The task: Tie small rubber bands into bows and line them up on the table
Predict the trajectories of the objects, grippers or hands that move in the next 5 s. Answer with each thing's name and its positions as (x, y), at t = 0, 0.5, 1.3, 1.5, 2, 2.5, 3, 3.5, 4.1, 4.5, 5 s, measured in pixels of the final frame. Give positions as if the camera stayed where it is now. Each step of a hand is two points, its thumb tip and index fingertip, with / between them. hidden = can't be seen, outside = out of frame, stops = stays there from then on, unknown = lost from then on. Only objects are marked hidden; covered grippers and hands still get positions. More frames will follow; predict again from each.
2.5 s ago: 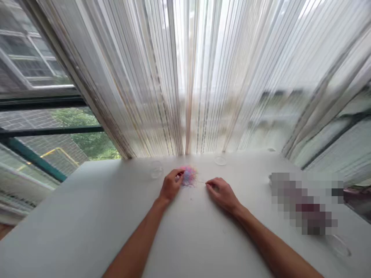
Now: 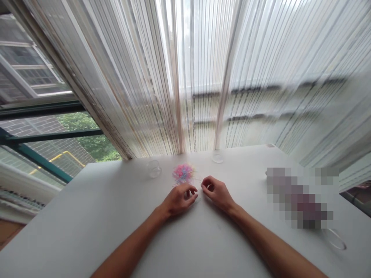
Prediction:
small blue rubber band: (198, 192) (190, 201) (188, 201) (188, 202) (189, 202) (188, 204) (186, 204) (186, 205) (175, 199) (159, 196) (157, 198)
small blue rubber band: hidden hidden hidden hidden hidden hidden hidden hidden (190, 205) (198, 201) (196, 200)
left hand: (196, 197)/(196, 194) (188, 204)/(188, 197) (186, 202)/(187, 202) (186, 203)/(187, 203) (187, 203)/(187, 203) (186, 210)/(188, 202) (183, 205)/(183, 205) (184, 206)/(184, 207) (171, 200)/(174, 201) (157, 197)/(158, 199) (154, 197)/(154, 199)
right hand: (202, 186)/(202, 187) (195, 203)/(191, 204) (192, 204)/(189, 200) (191, 203)/(189, 203) (191, 202)/(191, 204) (191, 203)/(190, 205) (191, 205)/(189, 207) (190, 206)/(189, 207) (192, 204)/(191, 205) (201, 191)/(200, 193) (199, 194)/(198, 196)

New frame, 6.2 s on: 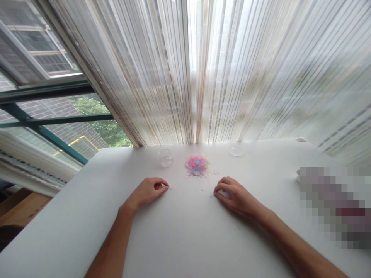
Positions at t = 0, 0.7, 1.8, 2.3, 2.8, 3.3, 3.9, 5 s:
small blue rubber band: (212, 195) (211, 194) (203, 199) (203, 199) (204, 199) (203, 199) (203, 199) (169, 186)
left hand: (168, 187)/(167, 189) (177, 183)/(177, 184) (199, 200)/(201, 199) (199, 200)/(201, 200) (200, 200)/(201, 199) (198, 200)/(200, 200) (199, 200)/(201, 199) (167, 188)/(166, 187)
right hand: (217, 193)/(215, 195) (214, 193)/(211, 195) (208, 202)/(206, 200) (207, 201)/(206, 202) stops

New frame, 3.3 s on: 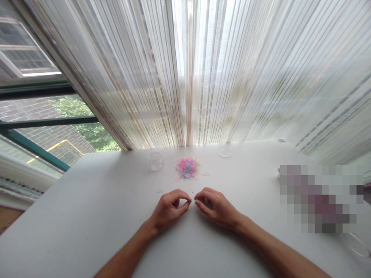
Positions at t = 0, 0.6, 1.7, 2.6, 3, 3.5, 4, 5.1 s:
small blue rubber band: (193, 201) (193, 201) (159, 191) (160, 191) (160, 191) (161, 192) (159, 192) hidden
left hand: (188, 202)/(191, 203) (189, 203)/(191, 202) (157, 192)/(156, 192) (157, 193)/(156, 192) (161, 194)/(162, 190) (160, 192)/(159, 191) (159, 192)/(157, 192) (173, 174)/(172, 177)
right hand: (198, 203)/(195, 203) (198, 203)/(196, 204) (198, 202)/(196, 205) (198, 202)/(196, 205) (198, 202)/(196, 205) (198, 202)/(196, 206) (199, 203)/(196, 206) (211, 180)/(210, 183)

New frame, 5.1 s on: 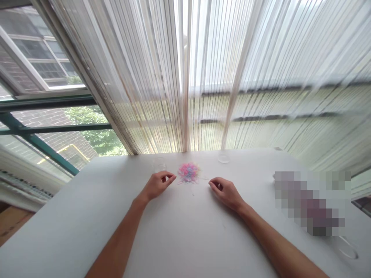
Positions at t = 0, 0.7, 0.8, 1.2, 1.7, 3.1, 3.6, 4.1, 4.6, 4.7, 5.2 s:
small pink rubber band: hidden hidden hidden hidden (184, 166) (202, 191) (195, 200) stops
left hand: (176, 177)/(175, 179) (188, 171)/(188, 172) (187, 170)/(187, 172) (185, 167)/(186, 165) (183, 168)/(185, 167) (204, 194)/(204, 192) (193, 203)/(193, 198) (191, 201)/(192, 201) (190, 203)/(192, 203) stops
right hand: (210, 183)/(210, 187) (211, 183)/(210, 187) (211, 183)/(210, 187) (211, 183)/(210, 187) (210, 183)/(210, 187) (202, 194)/(201, 192) (199, 200)/(197, 203) stops

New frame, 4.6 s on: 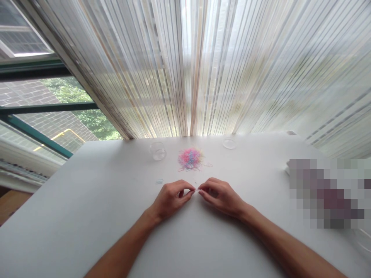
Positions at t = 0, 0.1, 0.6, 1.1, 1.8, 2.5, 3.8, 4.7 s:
small pink rubber band: (197, 190) (197, 190) (197, 190) (196, 191) (197, 191) (177, 182) (172, 181) (172, 181)
left hand: (192, 192)/(195, 192) (192, 192)/(195, 192) (192, 193)/(195, 192) (191, 194)/(195, 193) (190, 193)/(194, 192) (174, 182)/(177, 182) (178, 162)/(180, 161) (178, 159)/(180, 160)

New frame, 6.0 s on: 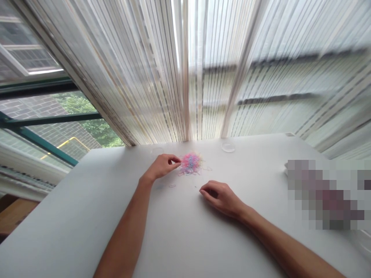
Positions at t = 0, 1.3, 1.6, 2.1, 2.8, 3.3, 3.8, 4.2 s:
small pink rubber band: hidden (182, 163) (189, 166) (203, 182) (203, 188) (198, 190) stops
small pink rubber band: hidden hidden hidden hidden (204, 183) (211, 180) (212, 183) (213, 182)
left hand: (180, 164)/(181, 164) (183, 163)/(182, 166) (190, 166)/(189, 169) (205, 183)/(205, 186) (202, 192)/(202, 188) (193, 193)/(195, 193) (194, 194)/(196, 195) (193, 191)/(195, 191)
right hand: (202, 192)/(201, 195) (203, 192)/(201, 196) (204, 188)/(200, 188) (202, 184)/(202, 185) (203, 183)/(205, 186) (213, 179)/(214, 181) (217, 185)/(214, 184) (218, 184)/(217, 185)

